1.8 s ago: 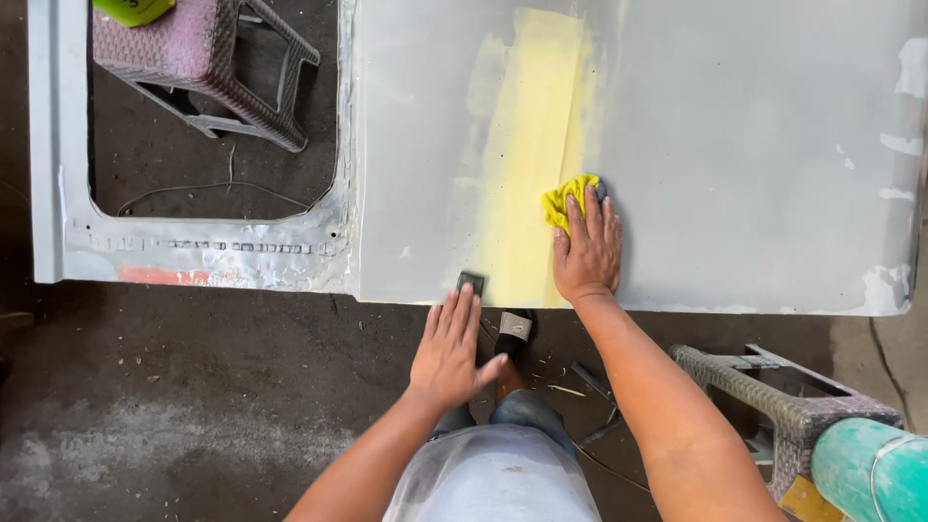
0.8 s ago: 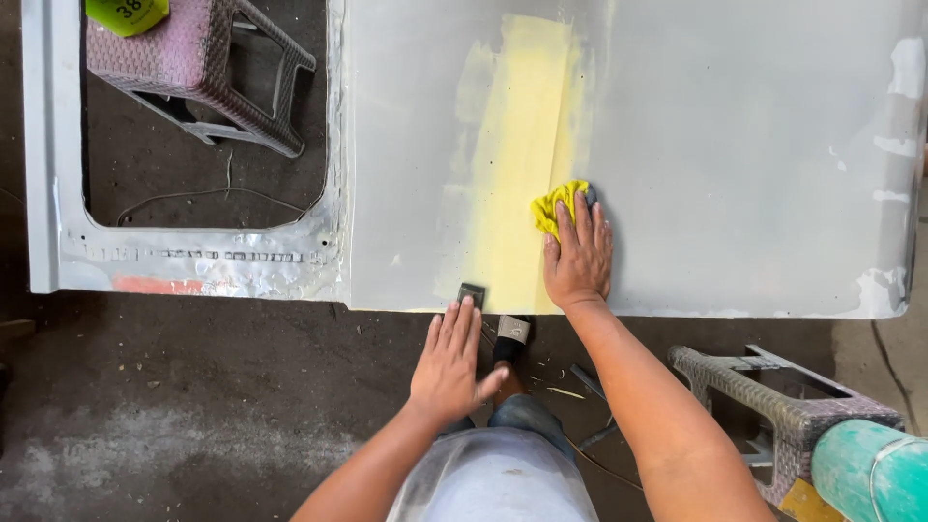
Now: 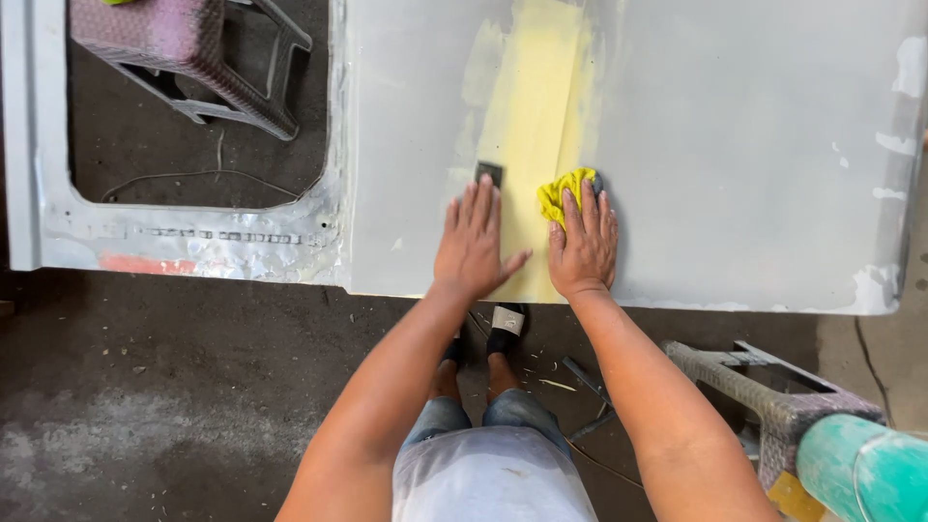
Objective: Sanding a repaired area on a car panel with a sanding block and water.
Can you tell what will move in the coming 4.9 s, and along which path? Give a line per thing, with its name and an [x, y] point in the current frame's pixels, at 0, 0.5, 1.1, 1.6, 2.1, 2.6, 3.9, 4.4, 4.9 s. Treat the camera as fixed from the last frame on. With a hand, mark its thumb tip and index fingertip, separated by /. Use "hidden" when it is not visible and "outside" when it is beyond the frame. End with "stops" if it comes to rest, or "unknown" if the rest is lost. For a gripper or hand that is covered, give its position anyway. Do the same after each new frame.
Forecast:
black sanding block: [489, 177] [498, 178] [461, 177] [470, 197] [452, 189] [446, 168] [457, 282] [473, 282] [487, 263]
left hand: [527, 258]/[492, 197] [529, 252]/[498, 190] [498, 261]/[462, 199] [498, 272]/[471, 206] [489, 262]/[454, 199] [486, 239]/[448, 178] [487, 342]/[460, 283] [503, 343]/[474, 281] [512, 341]/[486, 277]

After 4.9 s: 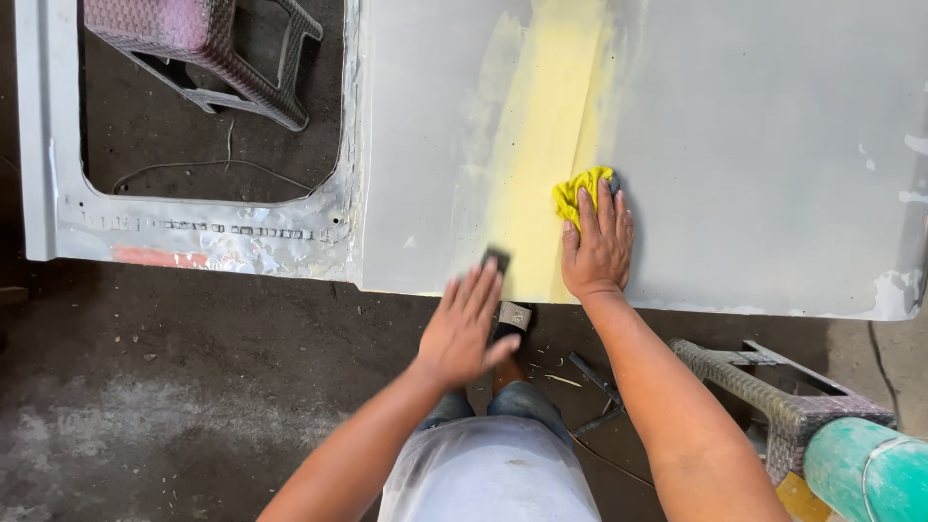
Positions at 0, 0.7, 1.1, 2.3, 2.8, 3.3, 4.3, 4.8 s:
black sanding block: [496, 261] [491, 254] [524, 272] [559, 284] [554, 286] [557, 281] [564, 272] [558, 194]
yellow and grey cloth: [584, 194] [587, 195] [600, 201] [647, 229] [647, 229] [647, 229] [433, 209] [431, 187]
left hand: [519, 340]/[494, 275] [512, 325]/[490, 264] [540, 352]/[523, 285] [508, 253]/[496, 202] [505, 251]/[490, 203] [619, 262]/[614, 190] [444, 247]/[439, 199] [459, 217]/[436, 172]
right hand: [568, 226]/[583, 190] [568, 227]/[582, 192] [592, 230]/[599, 198] [535, 330]/[554, 293] [517, 343]/[553, 296] [517, 322]/[548, 278] [526, 326]/[561, 283] [508, 239]/[555, 200]

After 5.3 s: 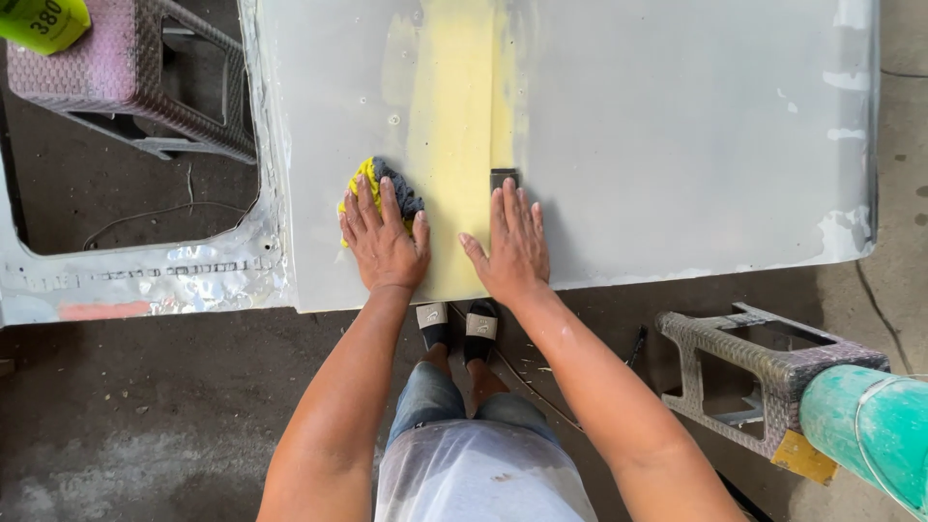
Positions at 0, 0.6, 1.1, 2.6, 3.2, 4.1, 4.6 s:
black sanding block: [505, 181] [505, 180] [502, 172] [497, 181] [497, 170] [499, 222] [501, 248]
yellow and grey cloth: [380, 194] [380, 193] [382, 194] [402, 189] stops
left hand: [420, 217]/[383, 180] [418, 217]/[381, 177] [418, 217]/[382, 178] [436, 216]/[412, 175] stops
right hand: [465, 242]/[501, 194] [464, 243]/[505, 192] [464, 234]/[502, 185] [460, 245]/[496, 195] [458, 230]/[496, 179] [464, 280]/[497, 227] [468, 309]/[502, 258]

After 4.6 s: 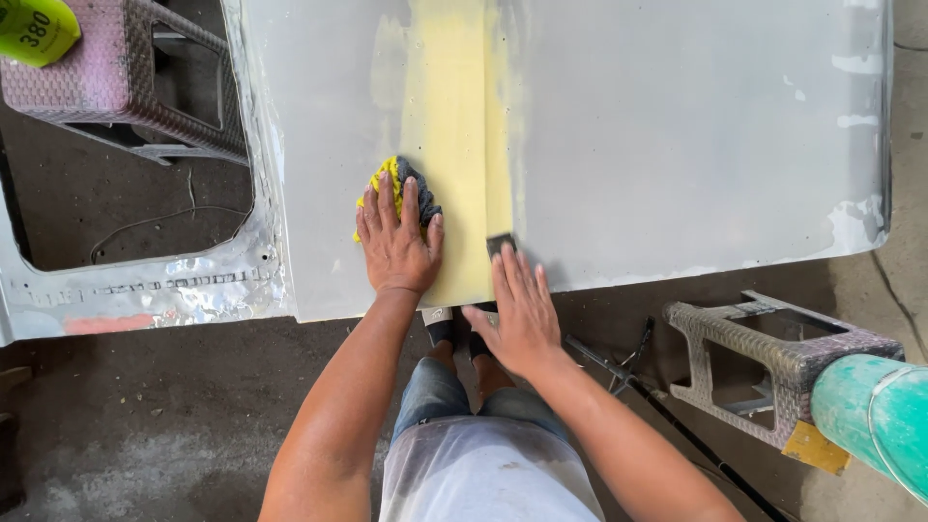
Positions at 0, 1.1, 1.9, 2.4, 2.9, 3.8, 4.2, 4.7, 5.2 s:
black sanding block: [500, 246] [497, 240] [493, 164] [497, 188] [487, 230] [498, 222] [499, 191] [509, 179] [515, 187]
right hand: [469, 310]/[502, 256] [474, 304]/[501, 246] [459, 231]/[494, 175] [464, 251]/[500, 198] [462, 299]/[489, 242] [471, 288]/[502, 231] [463, 260]/[497, 206] [474, 248]/[507, 193] [481, 249]/[515, 195]

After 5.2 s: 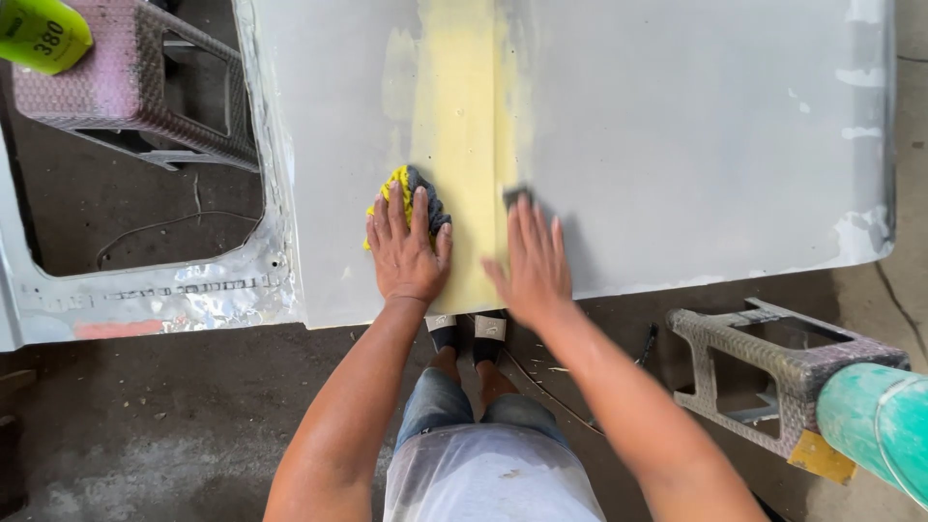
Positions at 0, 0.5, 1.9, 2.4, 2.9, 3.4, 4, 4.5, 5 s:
black sanding block: [518, 199] [577, 207] [640, 154] [641, 155] [644, 173] [520, 243] [509, 208] [510, 129] [503, 114]
yellow and grey cloth: [407, 203] [411, 181] [503, 247] [465, 278] [504, 201] [399, 204] [397, 177] [403, 165] [404, 168]
left hand: [444, 228]/[420, 189] [441, 211]/[425, 170] [534, 282]/[534, 243] [503, 311]/[499, 276] [526, 239]/[529, 202] [430, 234]/[416, 195] [436, 203]/[418, 162] [438, 195]/[421, 157] [441, 196]/[424, 158]
right hand: [484, 259]/[518, 206] [542, 261]/[575, 214] [595, 193]/[637, 157] [596, 196]/[639, 157] [599, 218]/[640, 180] [492, 297]/[518, 252] [477, 276]/[508, 218] [469, 191]/[506, 141] [465, 181]/[502, 128]

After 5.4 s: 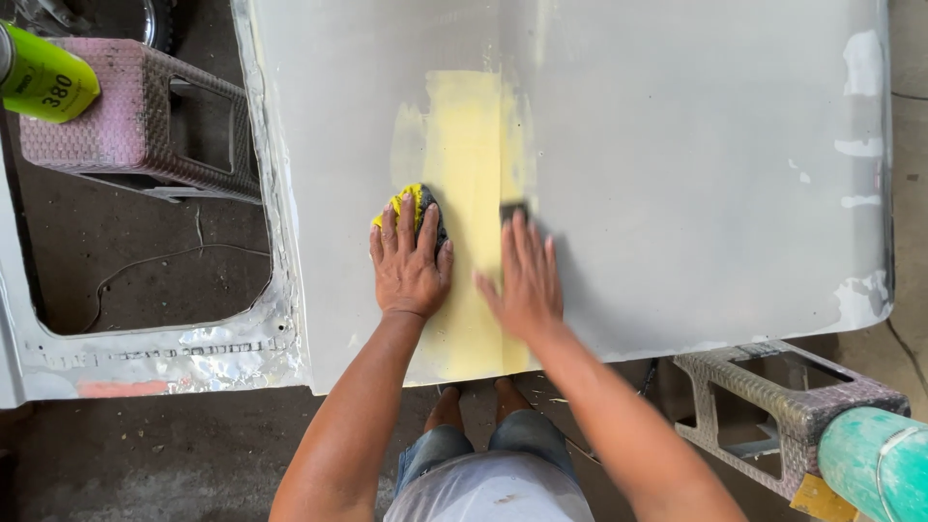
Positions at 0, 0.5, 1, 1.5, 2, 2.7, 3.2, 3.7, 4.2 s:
black sanding block: [513, 215] [513, 213] [513, 214] [517, 217] [512, 225] [514, 294] [518, 282] [515, 241] [515, 175]
right hand: [476, 271]/[510, 221] [482, 278]/[514, 226] [480, 279]/[512, 226] [482, 275]/[513, 221] [476, 287]/[507, 234] [487, 355]/[515, 297] [489, 344]/[519, 287] [484, 308]/[515, 251] [478, 242]/[514, 186]

